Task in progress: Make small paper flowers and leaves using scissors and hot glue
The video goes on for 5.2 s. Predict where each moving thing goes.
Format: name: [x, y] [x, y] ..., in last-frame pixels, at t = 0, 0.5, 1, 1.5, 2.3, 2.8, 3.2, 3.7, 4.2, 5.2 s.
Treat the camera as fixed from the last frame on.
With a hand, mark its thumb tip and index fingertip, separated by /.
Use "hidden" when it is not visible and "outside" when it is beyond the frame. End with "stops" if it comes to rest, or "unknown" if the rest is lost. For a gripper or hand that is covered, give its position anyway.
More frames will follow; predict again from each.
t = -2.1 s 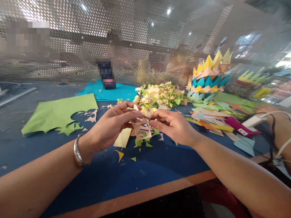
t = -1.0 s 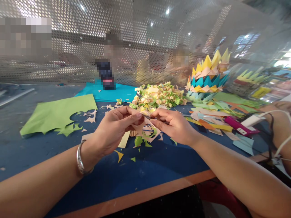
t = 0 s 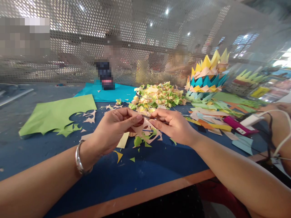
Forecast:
red-handled thread snips: [148, 117] [148, 118] [149, 118] [149, 118] [158, 113] [161, 111] [161, 114] [161, 112] [163, 112] [152, 150]
left hand: [145, 117]/[140, 122] [146, 117]/[140, 124] [146, 118]/[140, 125] [146, 119]/[140, 123] [123, 115]/[120, 119] [139, 127]/[141, 128] [139, 126]/[139, 129] [138, 113]/[135, 116] [138, 112]/[133, 115] [141, 115]/[135, 119]
right hand: [148, 123]/[152, 127] [148, 124]/[152, 127] [148, 123]/[152, 128] [147, 123]/[152, 128] [151, 117]/[156, 118] [154, 115]/[160, 116] [157, 117]/[163, 119] [157, 116]/[162, 116] [159, 116]/[168, 118] [144, 143]/[151, 140]

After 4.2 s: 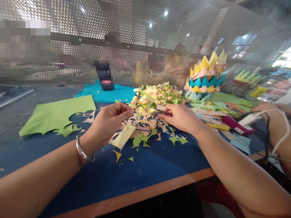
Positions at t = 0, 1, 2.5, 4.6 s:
red-handled thread snips: [161, 112] [150, 149] stops
small peach paper petal: hidden hidden [144, 123] [138, 122]
left hand: [136, 112]/[132, 115] [139, 115]/[134, 119] [146, 125]/[143, 129] [141, 118]/[137, 122]
right hand: [158, 116]/[167, 118] [143, 143]/[149, 140] [145, 121]/[147, 122] [127, 152]/[135, 152]

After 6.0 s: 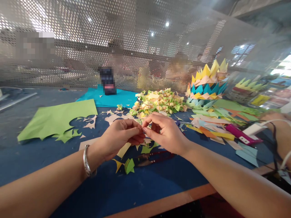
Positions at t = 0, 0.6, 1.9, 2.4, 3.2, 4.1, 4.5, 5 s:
left hand: [144, 130]/[142, 135] [147, 133]/[142, 138] [147, 133]/[142, 138] [148, 132]/[143, 127] [138, 120]/[133, 118] [141, 135]/[140, 134] [142, 139]/[141, 137] [143, 123]/[137, 141]
right hand: [145, 130]/[145, 132] [142, 131]/[145, 130] [144, 123]/[145, 124] [142, 126]/[145, 126] [149, 132]/[151, 135] [146, 130]/[149, 133] [145, 131]/[148, 134] [144, 136]/[145, 137]

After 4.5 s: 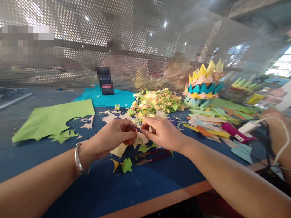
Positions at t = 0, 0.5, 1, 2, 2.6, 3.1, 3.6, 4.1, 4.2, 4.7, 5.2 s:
left hand: [139, 138]/[138, 136] [140, 123]/[135, 141] [142, 133]/[136, 142] [137, 127]/[133, 136] [135, 125]/[134, 128] [134, 126]/[134, 126] [134, 128]/[133, 126] [135, 123]/[137, 116] [135, 124]/[137, 117] [133, 126]/[135, 127] [134, 123]/[136, 124]

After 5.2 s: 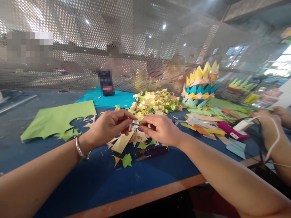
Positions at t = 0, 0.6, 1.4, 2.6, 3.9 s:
small peach paper petal: [133, 124] [137, 124] [139, 125] [138, 128] [135, 127]
left hand: [133, 121]/[135, 122] [141, 122]/[137, 118] [141, 129]/[141, 124] [137, 127]/[136, 130] [138, 126]/[133, 127]
right hand: [140, 128]/[142, 131] [137, 127]/[142, 131] [140, 129]/[144, 131] [140, 129]/[143, 134] [145, 127]/[149, 132]

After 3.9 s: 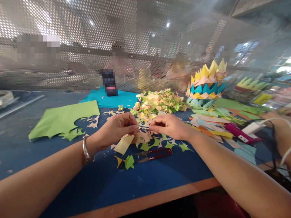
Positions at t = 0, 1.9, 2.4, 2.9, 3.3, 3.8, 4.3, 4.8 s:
thin blue stick: [147, 127] [151, 123] [151, 122] [150, 115] [151, 114] [157, 118] [160, 118] [157, 119]
left hand: [140, 128]/[135, 128] [140, 124]/[135, 125] [140, 123]/[135, 124] [135, 118]/[131, 120] [136, 119]/[133, 120] [141, 123]/[141, 122] [141, 119]/[139, 128] [140, 124]/[139, 132]

